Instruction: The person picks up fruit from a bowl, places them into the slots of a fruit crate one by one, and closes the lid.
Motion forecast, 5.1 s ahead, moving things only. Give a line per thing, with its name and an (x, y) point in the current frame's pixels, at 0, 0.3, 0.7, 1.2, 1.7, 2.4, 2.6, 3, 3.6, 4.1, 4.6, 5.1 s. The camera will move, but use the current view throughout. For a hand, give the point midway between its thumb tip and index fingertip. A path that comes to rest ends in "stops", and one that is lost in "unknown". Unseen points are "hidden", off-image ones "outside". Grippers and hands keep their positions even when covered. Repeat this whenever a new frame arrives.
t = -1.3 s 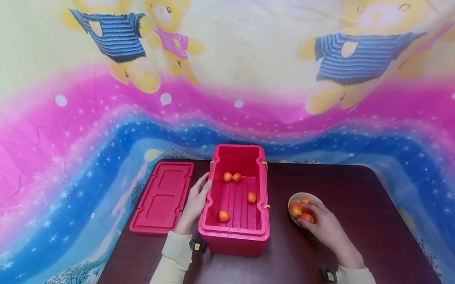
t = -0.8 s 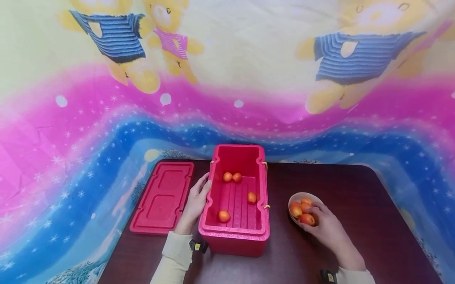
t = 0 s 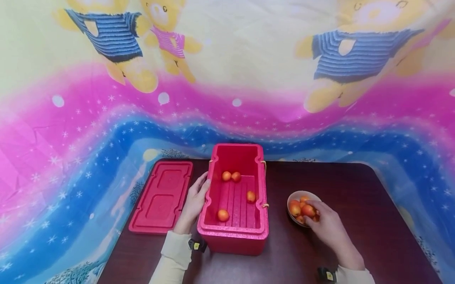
small orange-red fruit: (308, 211) (308, 211) (307, 208) (306, 207) (306, 207) (305, 206) (304, 204) (303, 197) (297, 187) (290, 180) (285, 175) (282, 173)
right hand: (308, 211) (308, 211) (306, 208) (305, 207) (305, 209) (304, 207) (303, 205) (302, 198) (297, 188) (289, 181) (285, 176) (280, 173)

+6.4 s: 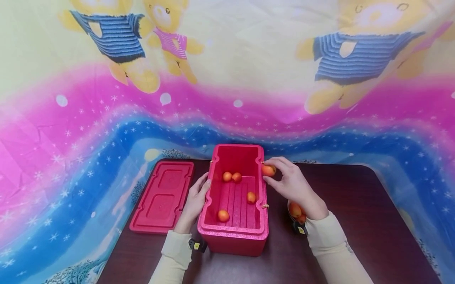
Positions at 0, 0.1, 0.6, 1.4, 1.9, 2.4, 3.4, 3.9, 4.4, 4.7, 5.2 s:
small orange-red fruit: (268, 170) (267, 170) (263, 170) (258, 169) (255, 169) (250, 168) (244, 167) (242, 169) (241, 171) stops
right hand: (266, 172) (265, 172) (260, 172) (256, 171) (253, 171) (249, 171) (243, 171) (241, 173) (241, 177) stops

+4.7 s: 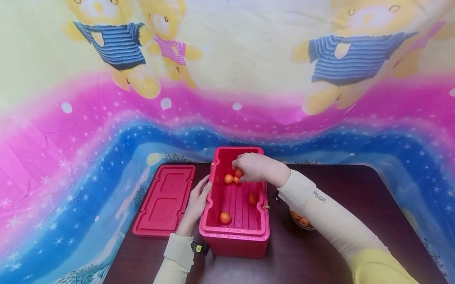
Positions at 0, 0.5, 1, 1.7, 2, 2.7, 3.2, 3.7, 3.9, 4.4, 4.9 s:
small orange-red fruit: (240, 173) (239, 174) (227, 208) stops
right hand: (240, 179) (238, 179) (239, 178) (256, 168) (271, 167) (298, 190) (297, 202) (295, 208) (296, 209) (299, 209) (304, 214)

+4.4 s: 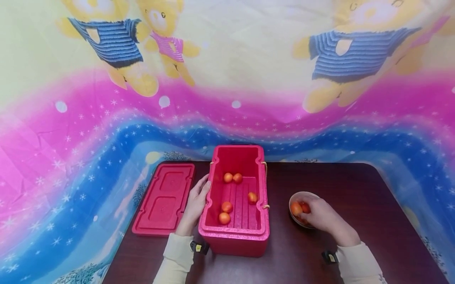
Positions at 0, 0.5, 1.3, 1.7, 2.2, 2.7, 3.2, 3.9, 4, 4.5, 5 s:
small orange-red fruit: (305, 207) (306, 209) (307, 206) (309, 203) (310, 187) (307, 177) (295, 168) (286, 161) (284, 161) (277, 161) (271, 161)
right hand: (299, 208) (304, 213) (303, 205) (305, 203) (306, 186) (302, 175) (290, 167) (280, 162) (278, 162) (272, 162) (266, 163)

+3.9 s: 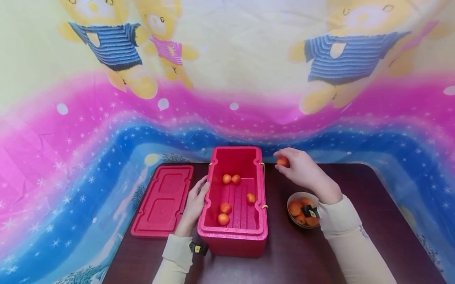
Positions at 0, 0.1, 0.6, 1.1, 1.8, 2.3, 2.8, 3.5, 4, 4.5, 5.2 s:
small orange-red fruit: (283, 162) (282, 162) (274, 161) (269, 161) (264, 163) (261, 162) (258, 163) (255, 163) (252, 164) (248, 165) (246, 165)
right hand: (277, 162) (276, 162) (269, 163) (264, 163) (259, 165) (256, 165) (254, 165) (250, 166) (248, 168) (245, 170) (243, 171)

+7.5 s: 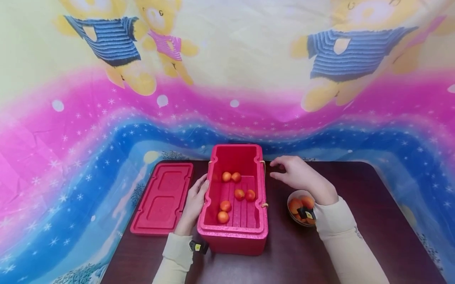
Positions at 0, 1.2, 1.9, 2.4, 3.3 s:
right hand: (273, 171) (293, 200) (292, 205) (292, 207) (293, 210)

